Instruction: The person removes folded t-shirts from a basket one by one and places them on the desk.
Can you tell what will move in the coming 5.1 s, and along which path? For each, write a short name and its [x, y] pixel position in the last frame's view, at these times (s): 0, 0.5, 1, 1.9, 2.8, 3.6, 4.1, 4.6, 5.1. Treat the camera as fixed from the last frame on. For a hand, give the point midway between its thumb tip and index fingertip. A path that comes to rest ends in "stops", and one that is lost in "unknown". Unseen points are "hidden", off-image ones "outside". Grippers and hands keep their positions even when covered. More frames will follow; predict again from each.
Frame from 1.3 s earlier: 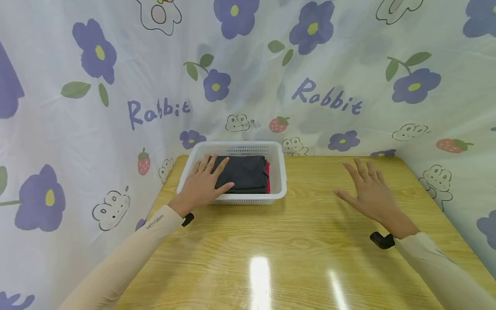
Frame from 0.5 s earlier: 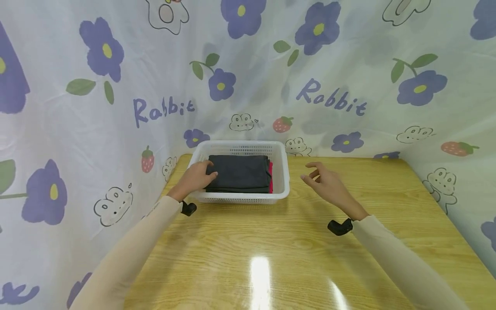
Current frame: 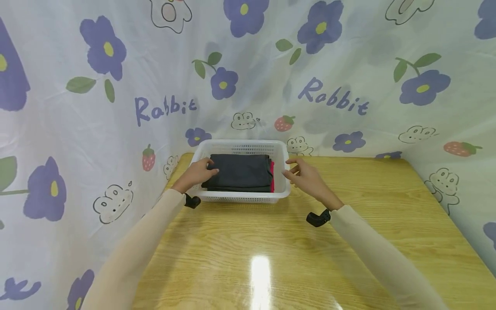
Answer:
folded black t-shirt: [239, 172] [239, 172] [238, 171] [237, 172] [238, 170] [246, 164] [262, 162] [280, 162] [302, 162]
left hand: [207, 166] [208, 166] [208, 166] [210, 165] [213, 166] [218, 162] [233, 161] [251, 160] [272, 160]
right hand: [276, 167] [260, 168] [254, 166] [252, 163] [247, 168] [258, 160] [275, 158] [295, 157] [317, 159]

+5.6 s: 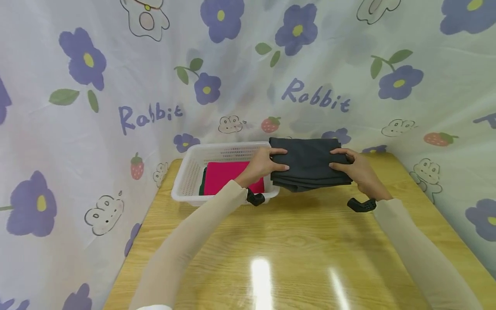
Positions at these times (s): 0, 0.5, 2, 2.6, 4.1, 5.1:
folded black t-shirt: [308, 163] [327, 165] [346, 175] stops
left hand: [281, 160] [300, 163] [320, 175] [319, 175] [312, 167] [261, 163]
right hand: [325, 159] [342, 162] [357, 172] [358, 173] [342, 162] [287, 161]

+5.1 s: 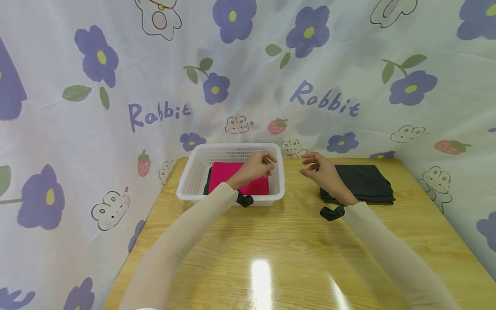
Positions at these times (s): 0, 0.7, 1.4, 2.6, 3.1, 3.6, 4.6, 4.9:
folded pink-red t-shirt: [236, 178] [236, 178] [236, 178] [236, 178] [236, 177] [236, 175] [241, 168] [240, 168]
left hand: [267, 165] [232, 165] [214, 171] [215, 174] [216, 175] [215, 178] [217, 172] [216, 172]
right hand: [293, 163] [265, 169] [245, 179] [245, 176] [240, 176] [240, 173] [248, 166] [247, 166]

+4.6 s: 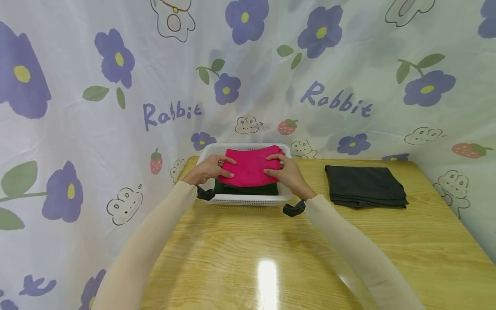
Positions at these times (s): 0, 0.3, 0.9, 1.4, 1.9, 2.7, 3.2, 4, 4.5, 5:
folded pink-red t-shirt: [250, 167] [250, 168] [261, 166] [279, 170] [296, 176] [328, 192] [339, 205] [343, 225] [342, 227] [342, 230]
left hand: [227, 171] [225, 171] [236, 169] [252, 173] [268, 180] [299, 198] [310, 211] [316, 231] [314, 235] [312, 238]
right hand: [257, 166] [256, 165] [270, 165] [289, 170] [308, 178] [342, 196] [354, 209] [357, 229] [357, 230] [357, 233]

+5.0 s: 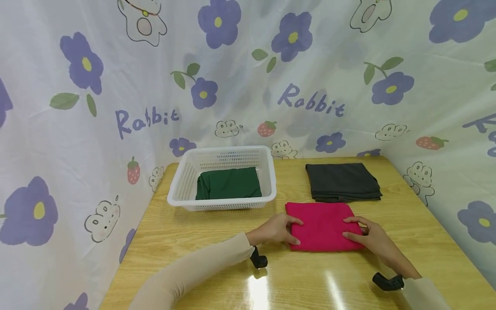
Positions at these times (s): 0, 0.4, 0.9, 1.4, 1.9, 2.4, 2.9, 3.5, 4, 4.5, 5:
folded dark green t-shirt: [228, 184] [228, 184] [228, 184] [228, 184] [228, 184] [228, 184] [228, 184] [228, 184] [220, 179] stops
left hand: [295, 237] [291, 236] [281, 212] [257, 182] [231, 163] [213, 163] [210, 170] [208, 177] stops
right hand: [337, 228] [338, 228] [332, 208] [307, 195] [282, 179] [256, 174] [236, 175] [234, 178] [234, 182] [235, 181] [234, 176]

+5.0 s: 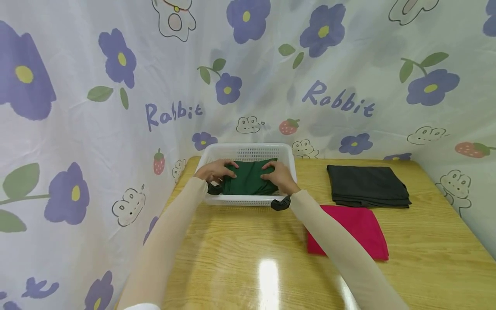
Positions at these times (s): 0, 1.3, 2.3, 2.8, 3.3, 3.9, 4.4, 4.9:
folded dark green t-shirt: [248, 177] [265, 172] [295, 174] [315, 176] [342, 182] [371, 193] [404, 208] [424, 219]
left hand: [229, 172] [239, 167] [265, 168] [284, 172] [307, 176] [339, 189] [372, 205] [394, 219]
right hand: [254, 173] [275, 165] [305, 166] [325, 170] [351, 176] [384, 187] [417, 200] [438, 212]

